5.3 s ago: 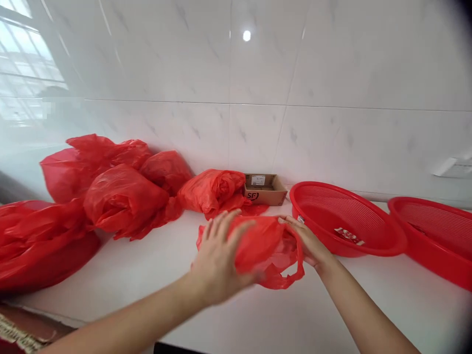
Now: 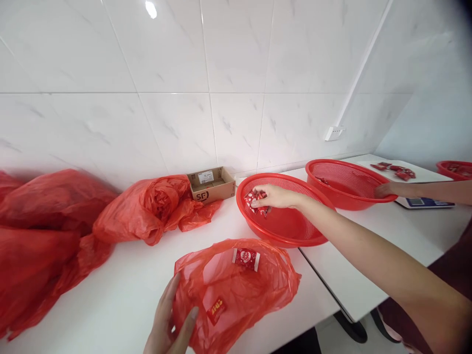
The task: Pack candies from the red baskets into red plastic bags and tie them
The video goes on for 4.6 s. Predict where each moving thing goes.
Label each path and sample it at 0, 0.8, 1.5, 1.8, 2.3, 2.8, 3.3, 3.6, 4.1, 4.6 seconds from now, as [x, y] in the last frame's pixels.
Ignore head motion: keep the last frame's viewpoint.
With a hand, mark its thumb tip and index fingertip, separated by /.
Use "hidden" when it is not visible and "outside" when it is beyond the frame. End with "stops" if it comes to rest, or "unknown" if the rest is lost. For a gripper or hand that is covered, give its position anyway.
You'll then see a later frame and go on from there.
red plastic bag: [235, 290] [227, 290] [201, 278] [184, 284] [180, 291] [198, 283] [195, 263] [202, 289] [209, 291] [207, 286]
handful of wrapped candies: [257, 201] [216, 294] hidden hidden hidden hidden hidden hidden hidden hidden
left hand: [189, 300]/[179, 275] [175, 301]/[184, 291] [133, 222]/[145, 205] [215, 230]/[213, 218] [193, 222]/[196, 240] [180, 235]/[200, 225] [127, 299]/[140, 313] [172, 292]/[185, 285] [188, 278]/[198, 270] [193, 268]/[202, 264]
right hand: [250, 207]/[250, 205] [288, 266]/[286, 249] [239, 183]/[233, 168] [182, 207]/[167, 197] [198, 238]/[198, 230] [193, 229]/[189, 238] [245, 219]/[248, 232] [208, 276]/[211, 243] [228, 270]/[218, 240] [215, 273]/[214, 250]

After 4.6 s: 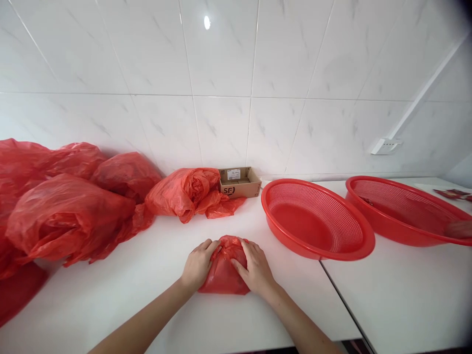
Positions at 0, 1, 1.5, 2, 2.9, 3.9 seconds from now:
red plastic bag: [226, 267] [227, 267] [136, 270] hidden hidden hidden
red plastic basket: [409, 210] [409, 210] [409, 210] hidden hidden [323, 206]
left hand: [216, 249]/[223, 248] [189, 247]/[194, 245] [112, 272]/[118, 265] unknown
right hand: [235, 258]/[236, 238] [258, 243]/[255, 247] [250, 245]/[252, 227] [242, 272]/[246, 259] [242, 274]/[240, 266] [302, 217]/[302, 207]

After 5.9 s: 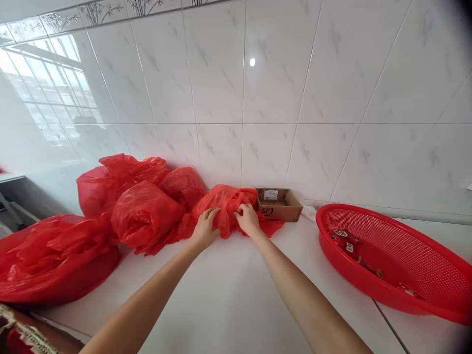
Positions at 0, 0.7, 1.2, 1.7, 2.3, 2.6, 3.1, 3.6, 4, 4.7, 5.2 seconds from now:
red plastic bag: [240, 211] [278, 231] [312, 260] [332, 274] [309, 282] [323, 282] [311, 274] [323, 307] [320, 327] outside [337, 347]
handful of red wrapped candies: [345, 239] [345, 239] [345, 239] [345, 239] [345, 239] [345, 239] [345, 239] [345, 239] [345, 239] [337, 239] [340, 229]
left hand: [222, 224]/[219, 208] [230, 221]/[230, 202] [289, 269]/[284, 243] [303, 294]/[295, 267] [249, 251]/[249, 250] [313, 299]/[316, 293] [247, 265]/[258, 258] [254, 284]/[273, 264] [261, 288]/[262, 260] [268, 295]/[274, 302] [268, 299]/[274, 286]
right hand: [235, 212]/[238, 211] [313, 227]/[316, 223] [349, 229]/[355, 227] [376, 240]/[380, 237] [398, 246]/[406, 242] [370, 248]/[372, 242] [413, 288]/[414, 277] [320, 304]/[294, 287] [352, 304]/[321, 282] [329, 241]/[332, 227] [336, 233]/[331, 228]

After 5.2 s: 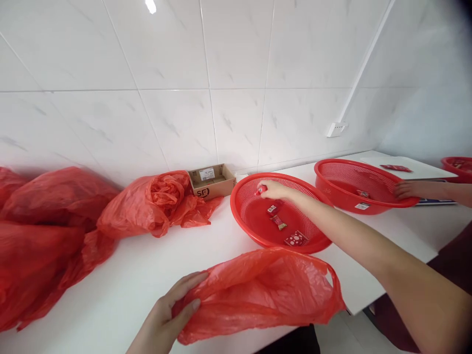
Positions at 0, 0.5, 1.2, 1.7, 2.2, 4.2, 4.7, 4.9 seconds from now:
red plastic bag: [262, 293] [255, 297] [255, 303] [256, 302] [255, 303] hidden [207, 302] [222, 294]
handful of red wrapped candies: [262, 191] [234, 276] [234, 280] [234, 280] [234, 280] [234, 280] hidden hidden
handful of small wrapped candies: [277, 218] [277, 218] [276, 213] [281, 228] [267, 213] [246, 282] hidden hidden
left hand: [200, 293]/[209, 273] [204, 300]/[198, 257] [204, 303]/[195, 264] [203, 301]/[196, 264] [202, 299]/[196, 264] unknown
right hand: [259, 196]/[256, 193] [245, 262]/[232, 241] [275, 220]/[272, 212] [288, 231]/[271, 217] [259, 223]/[258, 221] [282, 272]/[274, 256] [305, 206]/[290, 195] [292, 190]/[279, 187]

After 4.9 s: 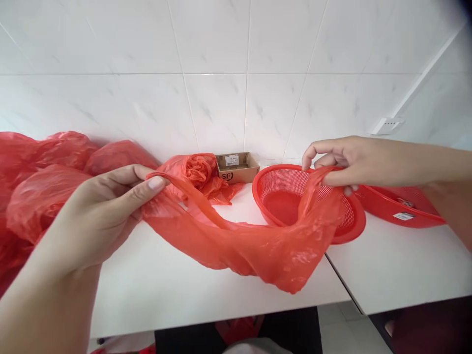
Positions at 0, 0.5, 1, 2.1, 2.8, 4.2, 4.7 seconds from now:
red plastic bag: [251, 246] [217, 230] [219, 238] [218, 230] [221, 243] hidden hidden
left hand: [166, 185]/[163, 188] [229, 199]/[230, 177] [221, 184]/[220, 203] [166, 235]/[165, 251] [224, 238]/[225, 221] unknown
right hand: [324, 176]/[310, 172] [234, 172]/[231, 165] [229, 195]/[225, 185] [264, 197]/[269, 207] [233, 236]/[229, 233] [239, 245]/[238, 243] [390, 199]/[405, 190]

